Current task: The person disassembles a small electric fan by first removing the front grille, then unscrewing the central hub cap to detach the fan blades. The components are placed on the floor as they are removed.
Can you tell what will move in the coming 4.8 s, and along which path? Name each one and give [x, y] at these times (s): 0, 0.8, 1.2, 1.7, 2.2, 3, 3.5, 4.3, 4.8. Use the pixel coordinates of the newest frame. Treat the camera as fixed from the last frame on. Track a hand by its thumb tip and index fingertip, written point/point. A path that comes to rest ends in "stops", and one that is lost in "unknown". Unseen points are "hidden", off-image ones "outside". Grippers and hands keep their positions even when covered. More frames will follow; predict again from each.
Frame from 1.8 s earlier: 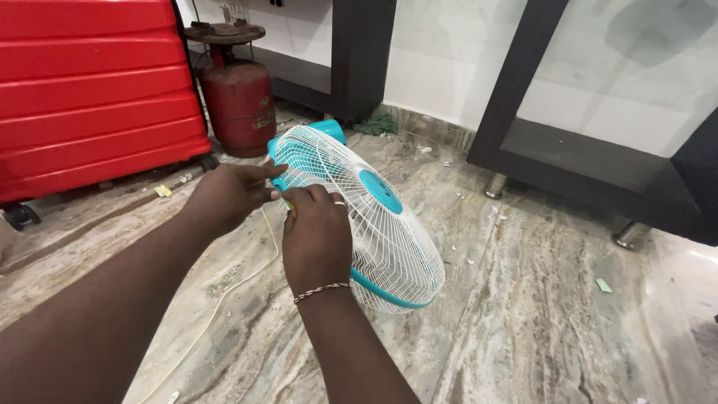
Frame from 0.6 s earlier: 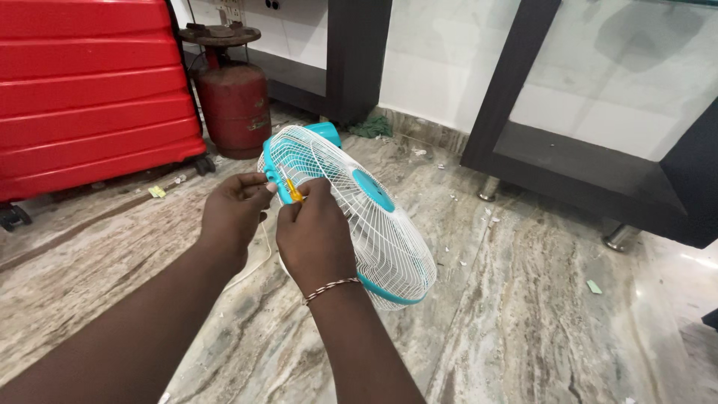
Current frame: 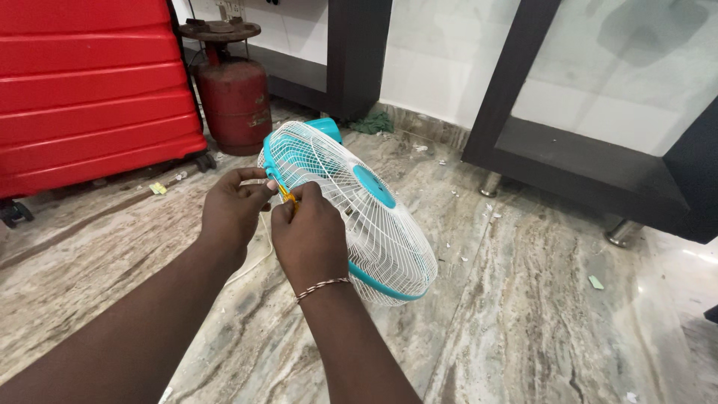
yellow screwdriver: [288, 198] [287, 198] [288, 199] [288, 195] [283, 197] [288, 199] [292, 201] [285, 201] [275, 190]

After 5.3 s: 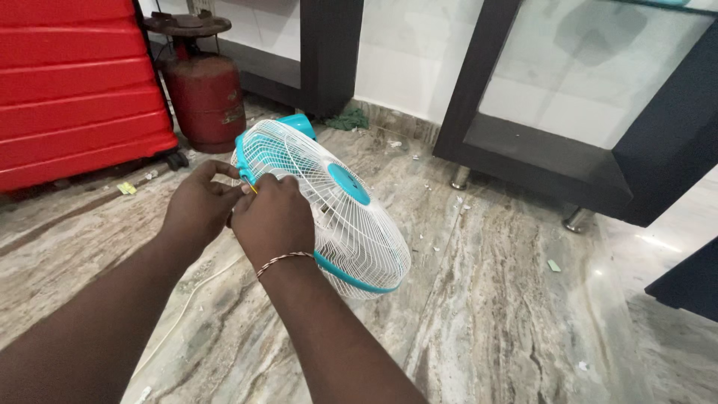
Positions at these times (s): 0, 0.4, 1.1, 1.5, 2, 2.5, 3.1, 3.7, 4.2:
left hand: [246, 189]/[235, 180] [251, 192]/[236, 181] [249, 194]/[238, 180] [252, 195]/[238, 184] [250, 198]/[238, 185] [252, 194]/[240, 185] [257, 197]/[241, 184] stops
right hand: [248, 196]/[261, 194] [256, 209]/[254, 191] [258, 201]/[251, 191] [260, 198]/[255, 189] [256, 197]/[264, 193] [254, 200]/[268, 193] [265, 208]/[266, 195] [254, 197]/[260, 191] [254, 205]/[271, 200]

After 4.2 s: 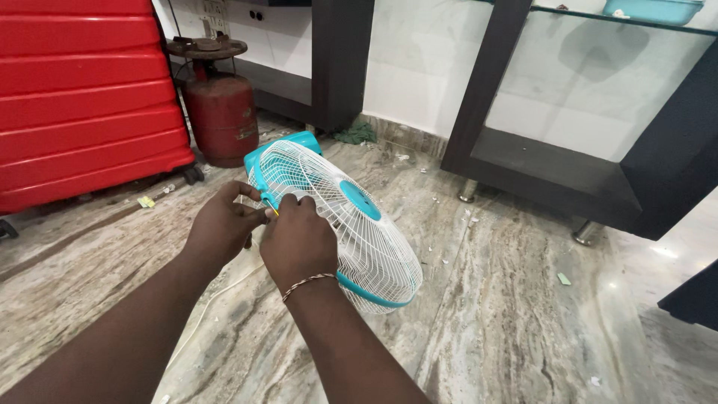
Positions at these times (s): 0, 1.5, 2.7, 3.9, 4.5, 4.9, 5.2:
yellow screwdriver: [275, 212] [281, 221] [282, 218] [275, 216] [283, 228] [287, 232] [288, 233]
right hand: [271, 220]/[287, 216] [275, 222]/[284, 204] [279, 226]/[291, 214] [278, 232]/[280, 209] [272, 231]/[280, 219] [281, 237]/[274, 218] [285, 237]/[280, 218]

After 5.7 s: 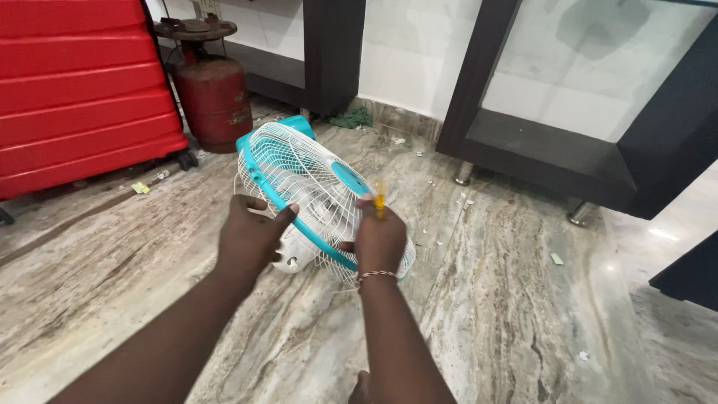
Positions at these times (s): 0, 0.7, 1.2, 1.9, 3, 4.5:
yellow screwdriver: [380, 204] [422, 279] [410, 287] [433, 272] [368, 166] [268, 306]
white front fan grille with teal cap: [338, 193] [345, 191] [342, 193] [366, 190] [274, 103] [100, 278]
teal plastic rim ring: [311, 235] [313, 236] [309, 251] [286, 252] [265, 263] [310, 242]
left hand: [294, 213]/[263, 211] [286, 220]/[273, 224] [279, 223]/[263, 216] [235, 284]/[223, 276] [128, 257]/[134, 247] [47, 352]/outside
right hand: [366, 202]/[356, 207] [401, 274]/[395, 276] [388, 273]/[387, 271] [414, 267]/[404, 266] [344, 146]/[348, 130] [284, 308]/[270, 281]

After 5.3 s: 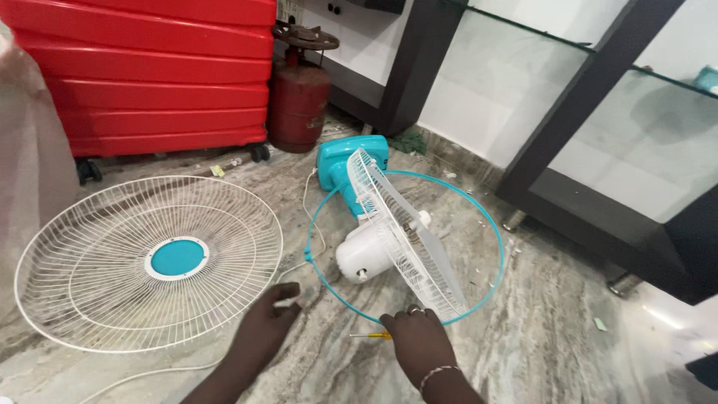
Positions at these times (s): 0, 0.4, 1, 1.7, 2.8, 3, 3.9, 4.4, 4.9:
yellow screwdriver: [379, 336] [385, 342] [302, 317] [220, 328] [191, 352] [191, 356] [196, 403] [233, 341] [236, 292]
white front fan grille with teal cap: [171, 258] [171, 258] [171, 258] [171, 258] [167, 265] [168, 270] [180, 303] [172, 299] [183, 285]
teal plastic rim ring: [406, 249] [396, 227] [279, 199] [159, 258] [154, 266] [145, 277] [145, 305] [153, 306] [153, 306]
left hand: [300, 302]/[296, 283] [330, 298]/[300, 279] [206, 270]/[202, 262] [130, 328]/[123, 320] [122, 330]/[50, 335] [113, 334]/[47, 348] [181, 329]/[154, 302] [198, 359]/[166, 309] [222, 355]/[193, 308]
right hand: [398, 334]/[387, 329] [406, 336]/[390, 314] [326, 307]/[303, 287] [235, 320]/[220, 316] [205, 348]/[179, 341] [200, 358]/[176, 348] outside/[199, 403] [237, 350]/[235, 343] [223, 302]/[239, 276]

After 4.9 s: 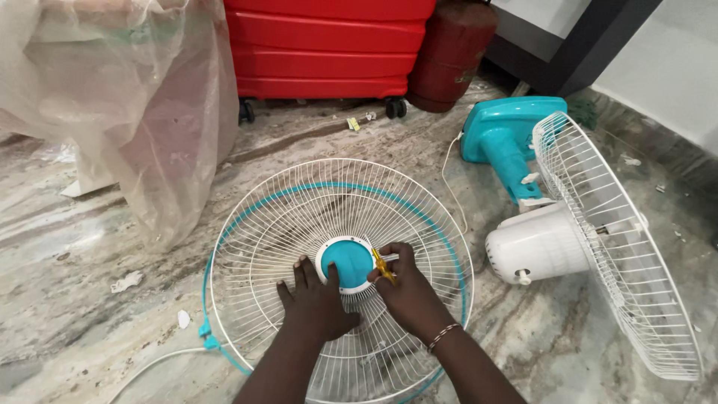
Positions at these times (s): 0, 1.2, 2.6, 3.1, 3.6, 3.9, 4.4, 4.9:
yellow screwdriver: [381, 266] [402, 253] [406, 257] [402, 256] [390, 254] [395, 258] [394, 253] [405, 258]
left hand: [354, 323]/[327, 266] [370, 316]/[369, 284] [373, 310]/[372, 277] [374, 307]/[373, 276] [374, 305]/[379, 281] [382, 308]/[377, 281] stops
right hand: [370, 274]/[385, 247] [395, 262]/[408, 224] [404, 267]/[406, 231] [391, 263]/[400, 234] [387, 261]/[382, 233] [378, 261]/[387, 236] [389, 258]/[385, 226] [395, 257]/[402, 234]

